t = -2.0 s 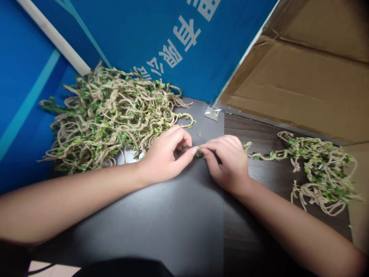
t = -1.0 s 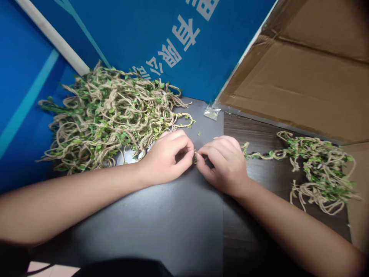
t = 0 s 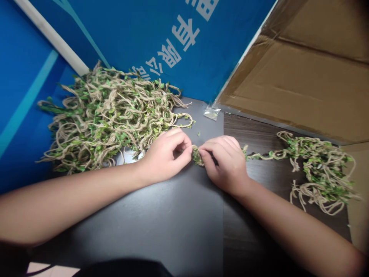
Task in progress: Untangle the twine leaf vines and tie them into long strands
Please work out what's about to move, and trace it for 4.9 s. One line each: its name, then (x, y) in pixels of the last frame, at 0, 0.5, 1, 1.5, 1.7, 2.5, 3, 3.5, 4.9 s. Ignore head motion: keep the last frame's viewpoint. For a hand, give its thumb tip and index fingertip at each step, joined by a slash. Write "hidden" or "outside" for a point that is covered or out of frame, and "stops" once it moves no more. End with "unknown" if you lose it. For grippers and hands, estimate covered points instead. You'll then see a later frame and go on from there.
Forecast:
twine vine strand with green leaves: (197, 155) (197, 151) (194, 152) (194, 154) (191, 156) (198, 155) (197, 143) (195, 147) (203, 147)
left hand: (191, 149)/(188, 153) (190, 149)/(188, 153) (189, 145)/(187, 149) (188, 143)/(186, 149) (188, 141)/(186, 147) (187, 141)/(185, 146) (187, 146)/(185, 148) (189, 148)/(185, 149) (182, 131)/(181, 131)
right hand: (201, 152)/(201, 154) (197, 156)/(196, 147) (196, 163)/(199, 161) (195, 169)/(198, 168) (195, 174)/(195, 175) (198, 178)/(204, 171) (195, 155)/(197, 143) (204, 158)/(206, 161) (212, 160)/(214, 160)

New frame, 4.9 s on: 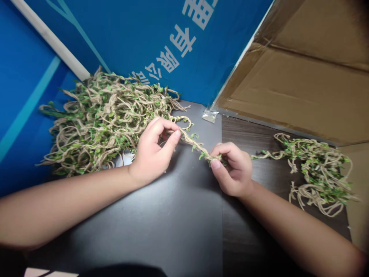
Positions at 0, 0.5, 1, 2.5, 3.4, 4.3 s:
twine vine strand with green leaves: (201, 149) (200, 153) (200, 157) (198, 154) stops
left hand: (180, 134)/(179, 134) (179, 141)/(182, 135) (195, 160)/(195, 156) (190, 153)/(189, 156) stops
right hand: (209, 162)/(212, 162) (206, 160)/(207, 160) (203, 159)/(200, 161) (202, 156)/(203, 159) (201, 154)/(201, 156) (202, 153)/(201, 153)

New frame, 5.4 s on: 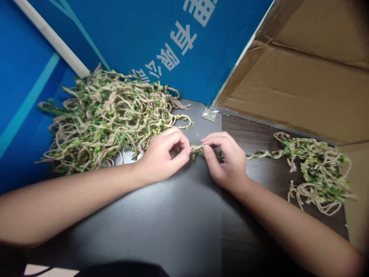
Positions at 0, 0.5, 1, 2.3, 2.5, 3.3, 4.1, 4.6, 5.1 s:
twine vine strand with green leaves: (197, 149) (196, 150) (198, 149) (199, 152) (201, 154) (209, 159) (201, 152) (200, 154) (197, 147)
left hand: (188, 150)/(188, 153) (188, 150)/(188, 154) (188, 150)/(188, 153) (185, 147)/(186, 151) (185, 148)/(185, 152) (184, 147)/(184, 151) (186, 152)/(184, 154) (183, 147)/(188, 143) (183, 141)/(185, 136)
right hand: (205, 149)/(203, 148) (198, 156)/(194, 145) (208, 147)/(205, 147) (205, 151)/(213, 158) (210, 150)/(209, 162) unknown

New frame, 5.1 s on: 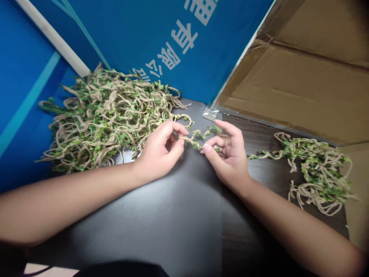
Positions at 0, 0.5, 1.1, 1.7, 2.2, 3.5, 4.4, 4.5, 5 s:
twine vine strand with green leaves: (198, 146) (195, 145) (196, 146) (215, 133) (217, 132) (213, 130) stops
left hand: (183, 141)/(185, 136) (183, 138)/(182, 136) (183, 139)/(185, 135) (195, 158)/(192, 157) (194, 154)/(190, 157) (186, 155)/(185, 161) stops
right hand: (204, 148)/(214, 124) (196, 153)/(193, 146) (199, 152)/(197, 154) (199, 154)/(195, 157) (198, 155)/(196, 163) (197, 158)/(198, 160) (197, 157)/(198, 160) (198, 155)/(199, 158) (194, 156)/(193, 155)

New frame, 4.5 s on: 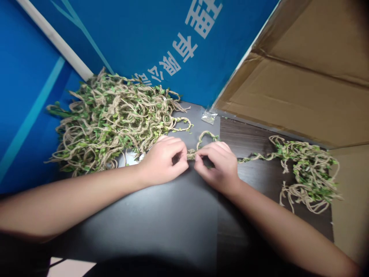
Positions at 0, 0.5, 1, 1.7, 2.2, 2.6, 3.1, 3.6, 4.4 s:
twine vine strand with green leaves: (210, 135) (209, 133) (208, 134) (207, 133) (198, 137) (195, 140) (195, 145) (193, 149) (220, 145)
left hand: (184, 158)/(183, 162) (185, 156)/(184, 160) (185, 155)/(184, 160) (184, 155)/(184, 159) (182, 153)/(181, 157) (182, 151)/(181, 155) (182, 149)/(181, 154) (181, 149)/(181, 153) (180, 152)/(179, 154)
right hand: (197, 157)/(197, 160) (193, 158)/(192, 157) (196, 155)/(194, 149) (196, 154)/(194, 154) (199, 156)/(197, 158) (193, 166)/(198, 168) (198, 161)/(199, 164) (197, 169)/(194, 168) (276, 119)/(299, 88)

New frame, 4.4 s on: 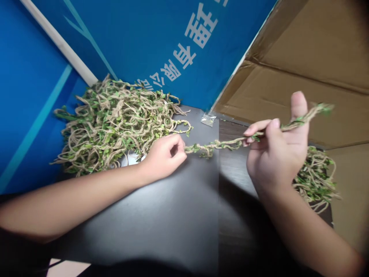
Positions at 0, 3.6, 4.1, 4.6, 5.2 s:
twine vine strand with green leaves: (219, 145) (226, 158) (221, 150) (205, 130) (193, 137)
left hand: (180, 153)/(179, 155) (165, 112)/(193, 137) (104, 49)/(136, 78) (156, 198)/(187, 166) (190, 140)/(188, 152)

